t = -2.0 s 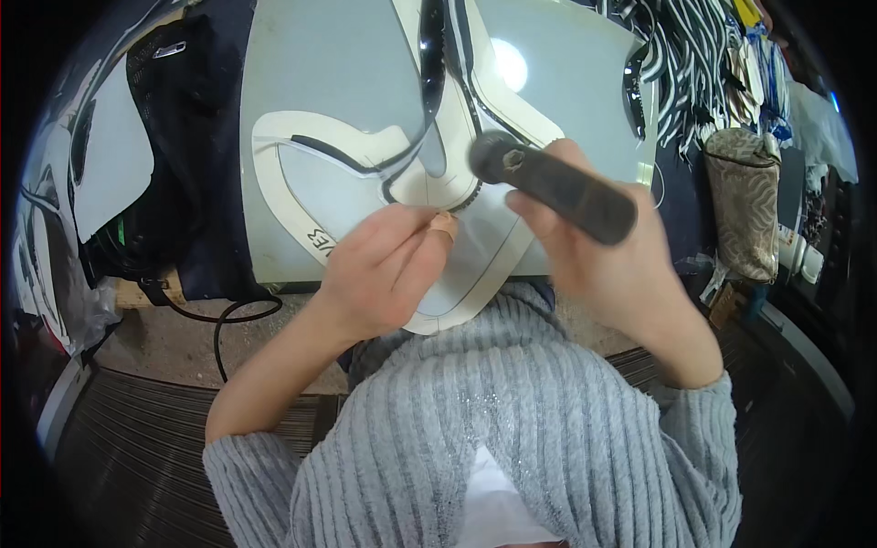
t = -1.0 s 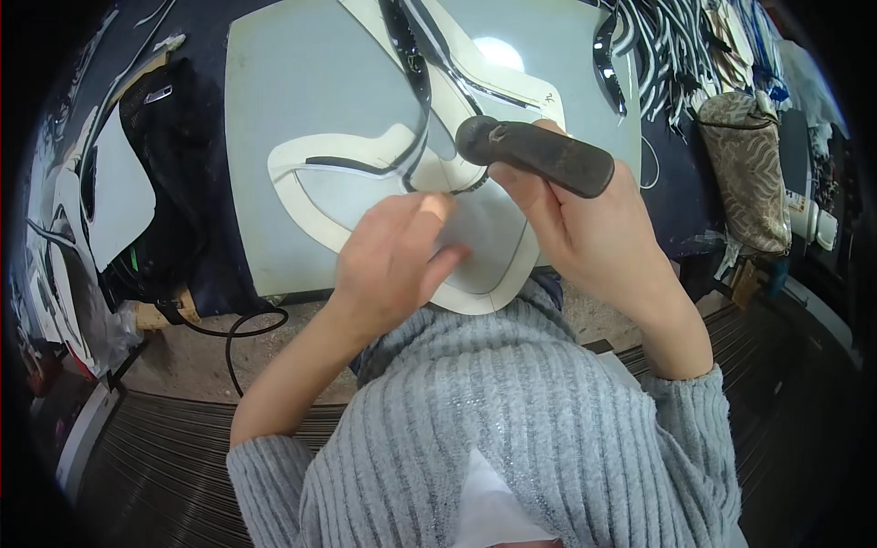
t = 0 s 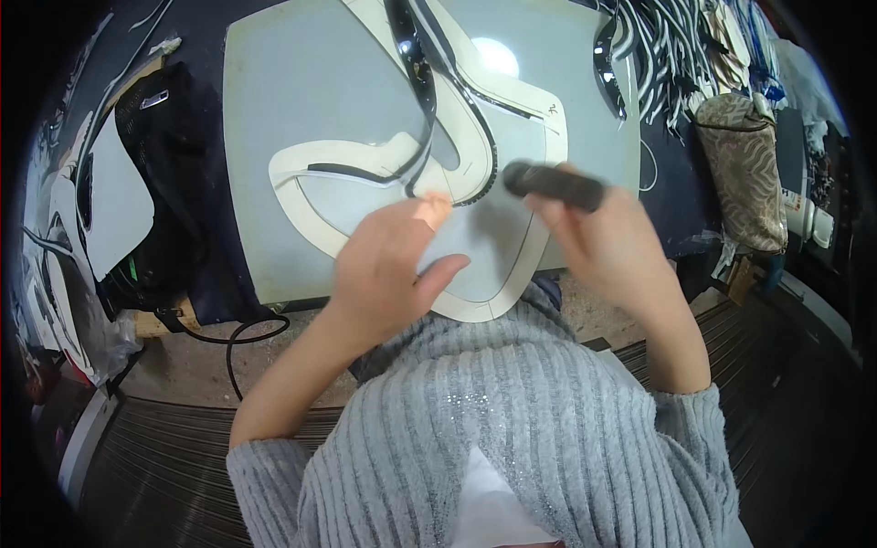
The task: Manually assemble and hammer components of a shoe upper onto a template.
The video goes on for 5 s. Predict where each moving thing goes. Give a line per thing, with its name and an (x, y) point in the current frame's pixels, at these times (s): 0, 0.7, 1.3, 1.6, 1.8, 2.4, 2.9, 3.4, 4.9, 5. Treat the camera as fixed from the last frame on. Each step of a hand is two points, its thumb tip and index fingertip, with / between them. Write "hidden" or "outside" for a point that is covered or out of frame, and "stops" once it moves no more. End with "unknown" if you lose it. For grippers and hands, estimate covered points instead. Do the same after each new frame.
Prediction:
wooden-handled cobbler's hammer: (559, 186) (552, 159) (543, 198) (543, 215) (552, 204) (533, 234) (562, 114) (504, 80) stops
cream and mesh shoe upper with striped trim: (445, 167) (472, 147) (471, 152) (482, 153) (480, 159) (485, 157) (468, 157) (456, 128) stops
left hand: (451, 258)/(438, 191) (482, 241)/(481, 186) (486, 245)/(482, 193) (482, 246)/(486, 191) (484, 250)/(491, 201) (485, 255)/(484, 214) (441, 217)/(420, 135) (467, 191)/(485, 143) (456, 221)/(462, 169) (458, 219)/(459, 168)
right hand: (532, 209)/(545, 201) (537, 179)/(562, 171) (543, 215)/(558, 205) (539, 228)/(559, 220) (552, 221)/(567, 210) (541, 237)/(557, 230) (549, 129)/(558, 140) (509, 100)/(530, 103) stops

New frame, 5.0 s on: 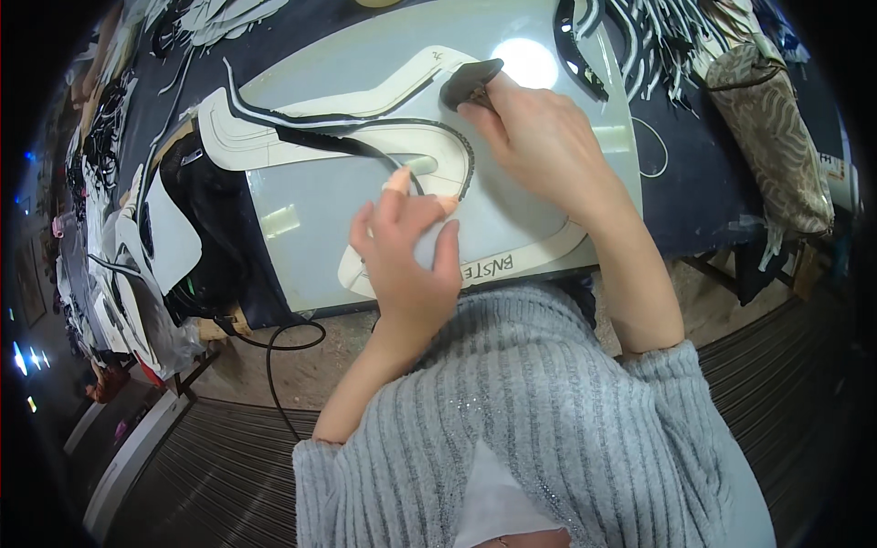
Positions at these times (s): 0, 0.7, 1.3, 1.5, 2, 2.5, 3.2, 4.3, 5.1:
wooden-handled cobbler's hammer: (476, 86) (479, 85) (571, 91) (600, 126) (600, 126) (600, 126) (600, 126) (518, 165) (527, 196)
cream and mesh shoe upper with striped trim: (425, 148) (426, 148) (434, 154) (439, 148) (432, 151) (436, 161) (432, 160) (430, 172) (430, 175)
left hand: (446, 232)/(431, 185) (441, 209)/(424, 160) (451, 200)/(489, 143) (451, 186)/(488, 135) (453, 198)/(462, 141) (439, 221)/(421, 179) (451, 231)/(437, 204) (486, 258)/(460, 226) (470, 254)/(452, 222)
right hand: (466, 109)/(492, 105) (472, 108)/(501, 106) (544, 155)/(556, 115) (501, 223)/(495, 191) (503, 230)/(489, 202) (504, 227)/(482, 188) (524, 206)/(481, 192) (531, 201)/(552, 178) (542, 214)/(572, 197)

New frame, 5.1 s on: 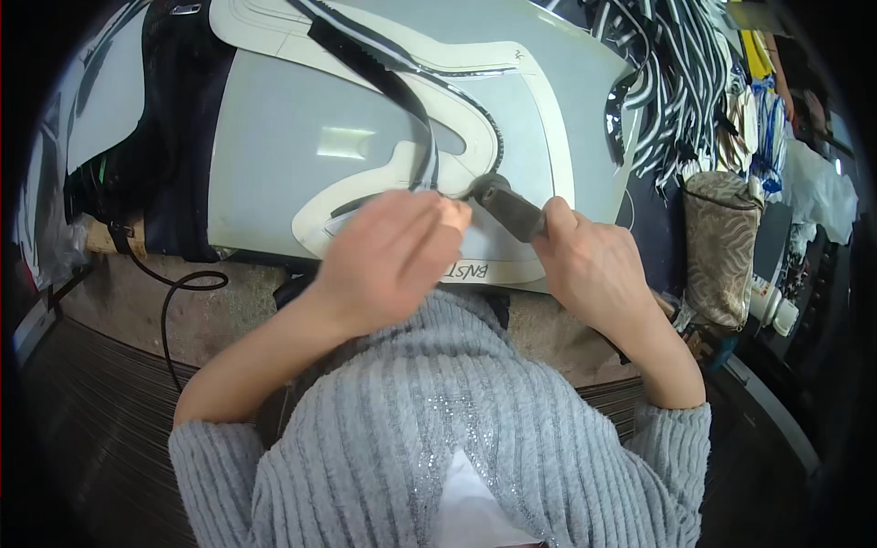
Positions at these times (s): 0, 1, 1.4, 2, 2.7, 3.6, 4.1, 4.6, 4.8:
wooden-handled cobbler's hammer: (514, 211) (495, 230) (486, 232) (499, 228) (485, 231) (503, 216) (498, 214) (490, 204) (466, 227)
cream and mesh shoe upper with striped trim: (445, 151) (448, 154) (468, 162) (457, 155) (454, 160) (466, 152) (471, 154) (456, 160) (456, 162)
left hand: (445, 246)/(452, 207) (420, 237)/(432, 221) (445, 151)/(469, 119) (409, 220)/(427, 217) (408, 246)/(413, 245) (435, 201)/(471, 164) (435, 201)/(489, 180) (415, 222)/(449, 205) (420, 227)/(447, 215)
right hand: (525, 234)/(560, 230) (497, 258)/(535, 262) (497, 257)/(532, 261) (508, 253)/(540, 260) (488, 263)/(521, 274) (496, 245)/(527, 261) (493, 244)/(520, 257) (492, 245)/(521, 257) (476, 261)/(509, 272)

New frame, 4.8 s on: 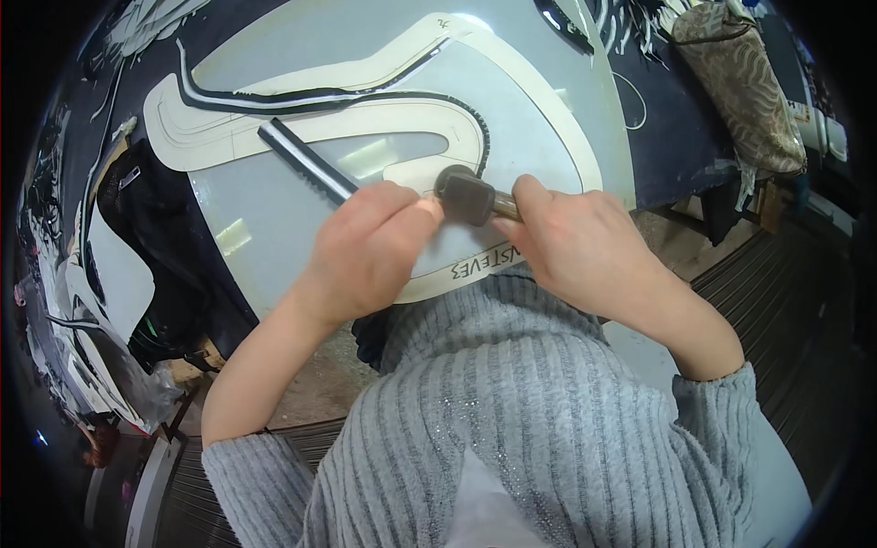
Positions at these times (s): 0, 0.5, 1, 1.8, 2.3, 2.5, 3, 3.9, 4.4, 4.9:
wooden-handled cobbler's hammer: (476, 200) (485, 200) (486, 208) (513, 184) (530, 177) (538, 186) (480, 270) (514, 99) (499, 158) (511, 153)
cream and mesh shoe upper with striped trim: (422, 151) (425, 146) (423, 142) (429, 155) (422, 162) (422, 162) (402, 145) (418, 137) (427, 142) (429, 140)
left hand: (427, 227)/(441, 205) (402, 200)/(411, 161) (401, 202)/(414, 164) (404, 198)/(422, 146) (393, 195)/(393, 119) (410, 260)/(376, 207) (362, 235)/(341, 183) (460, 221)/(469, 200) (448, 235)/(447, 209) (450, 238)/(451, 207)
right hand: (498, 229)/(538, 223) (504, 230)/(544, 224) (504, 243)/(545, 235) (519, 221)/(556, 214) (546, 217)/(573, 205) (545, 211)/(575, 203) (489, 284)/(515, 247) (519, 135)/(555, 116) (522, 172)/(558, 146) (526, 175)/(559, 143)

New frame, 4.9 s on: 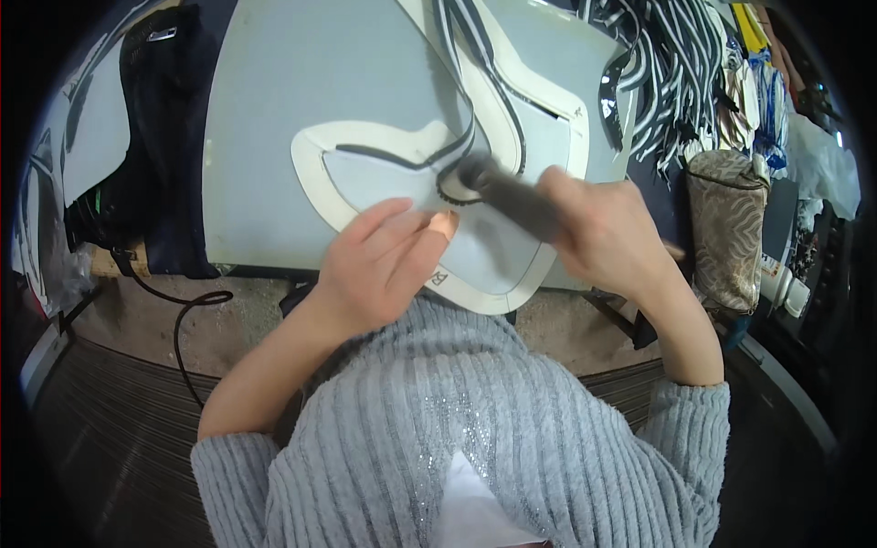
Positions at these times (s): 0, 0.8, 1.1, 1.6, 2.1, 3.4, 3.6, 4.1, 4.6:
wooden-handled cobbler's hammer: (517, 200) (534, 186) (541, 179) (574, 161) (575, 158) (562, 153) (562, 152) (569, 162) (513, 221)
cream and mesh shoe upper with striped trim: (456, 155) (458, 155) (462, 154) (486, 161) (498, 166) (484, 165) (483, 165) (469, 173) (469, 175)
left hand: (425, 248)/(444, 222) (430, 245)/(442, 223) (431, 243)/(443, 223) (479, 213)/(517, 169) (460, 183)/(501, 136) (442, 218)/(460, 172) (438, 218)/(466, 168) (441, 253)/(456, 226) (449, 255)/(461, 233)
right hand: (521, 224)/(560, 211) (534, 213)/(566, 196) (541, 212)/(578, 212) (569, 166)/(543, 192) (567, 160)/(544, 195) (548, 161)/(540, 196) (548, 161)/(540, 196) (557, 193)/(579, 201) (524, 248)/(559, 245)

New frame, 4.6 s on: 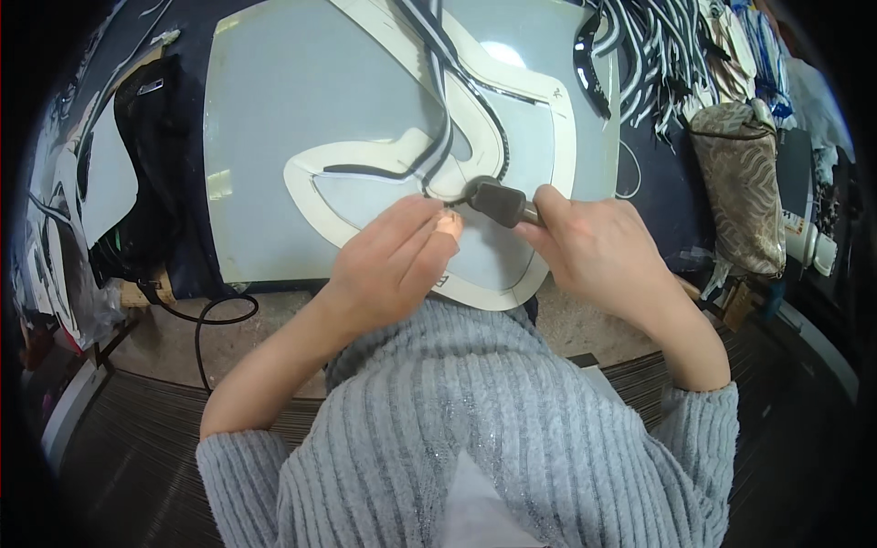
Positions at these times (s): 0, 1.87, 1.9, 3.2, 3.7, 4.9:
wooden-handled cobbler's hammer: (504, 204) (458, 116) (461, 115) (441, 166) (453, 187) (456, 203)
cream and mesh shoe upper with striped trim: (447, 164) (449, 153) (449, 152) (460, 142) (460, 144) (451, 144)
left hand: (445, 247)/(449, 223) (406, 198)/(383, 148) (408, 199)/(385, 150) (396, 234)/(404, 204) (393, 226)/(404, 207) (369, 203)/(394, 174)
right hand: (519, 230)/(556, 222) (454, 161)/(450, 156) (456, 162)/(452, 157) (457, 198)/(500, 190) (473, 214)/(514, 204) (467, 225)/(504, 214)

